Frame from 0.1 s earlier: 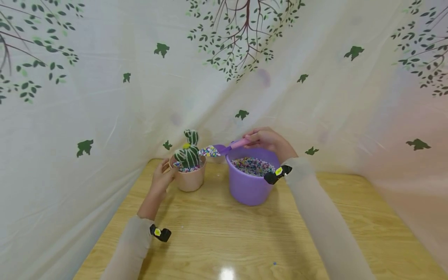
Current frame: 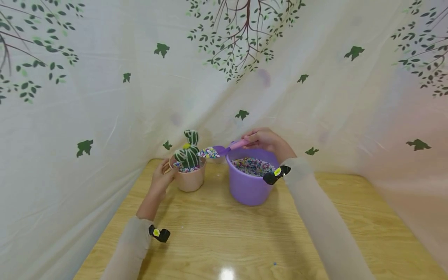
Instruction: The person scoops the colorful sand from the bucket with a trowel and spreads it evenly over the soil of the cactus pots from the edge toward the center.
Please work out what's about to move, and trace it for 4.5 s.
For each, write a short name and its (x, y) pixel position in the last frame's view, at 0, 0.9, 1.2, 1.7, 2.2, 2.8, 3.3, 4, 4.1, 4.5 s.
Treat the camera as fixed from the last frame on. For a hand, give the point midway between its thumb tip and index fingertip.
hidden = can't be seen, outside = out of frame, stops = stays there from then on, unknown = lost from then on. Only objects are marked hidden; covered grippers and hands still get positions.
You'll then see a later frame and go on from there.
purple trowel with pink handle: (225, 149) (220, 153) (220, 153) (220, 153) (220, 155) (219, 155) (218, 156) stops
right hand: (243, 139) (237, 140) (236, 140) (235, 140) (236, 142) (235, 143) (234, 144) stops

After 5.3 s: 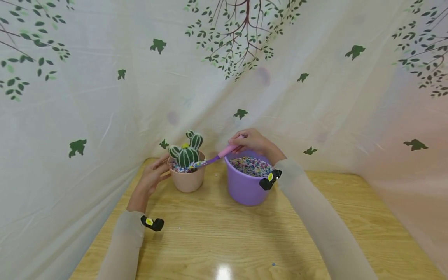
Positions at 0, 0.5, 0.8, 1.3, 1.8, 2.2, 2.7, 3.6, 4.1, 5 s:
purple trowel with pink handle: (216, 157) (216, 157) (216, 157) (217, 157) (216, 157) (215, 156) (219, 154) (220, 157) (228, 153) (264, 159)
left hand: (171, 159) (171, 159) (171, 159) (171, 160) (171, 160) (171, 160) (171, 160) (171, 160) (171, 160) (154, 144)
right hand: (231, 143) (230, 143) (230, 143) (229, 143) (227, 141) (227, 140) (230, 138) (233, 141) (246, 138) (280, 149)

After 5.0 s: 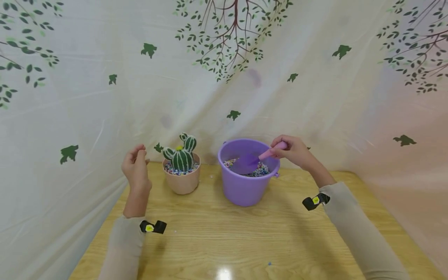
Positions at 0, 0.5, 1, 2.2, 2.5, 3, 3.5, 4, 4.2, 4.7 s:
purple trowel with pink handle: (257, 159) (263, 156) (262, 150) (256, 158) (255, 159) (255, 156) (257, 154) (261, 153) (260, 152) (250, 148)
left hand: (146, 147) (197, 142) (222, 152) (223, 153) (222, 153) (222, 153) (222, 153) (222, 153) (222, 153) (206, 153)
right hand: (272, 149) (273, 144) (267, 140) (266, 151) (267, 150) (269, 148) (272, 147) (277, 145) (277, 145) (266, 141)

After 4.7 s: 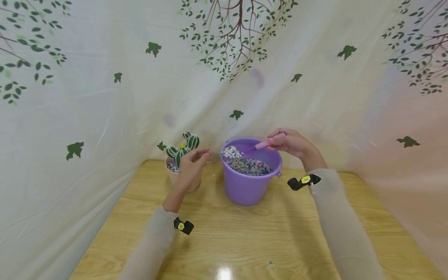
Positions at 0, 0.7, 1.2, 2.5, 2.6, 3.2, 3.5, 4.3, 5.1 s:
purple trowel with pink handle: (253, 148) (230, 146) (226, 149) (219, 152) (219, 151) (219, 151) (219, 151) (219, 153) (217, 155)
left hand: (209, 151) (165, 156) (169, 164) stops
right hand: (269, 140) (247, 138) (242, 140) (233, 141) stops

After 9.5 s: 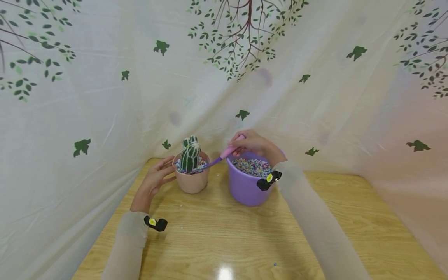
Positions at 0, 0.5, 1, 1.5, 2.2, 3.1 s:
purple trowel with pink handle: (218, 159) (217, 159) (218, 158) (229, 152) (267, 153) (270, 164)
right hand: (231, 145) (229, 146) (230, 146) (242, 140) (282, 146) (282, 156)

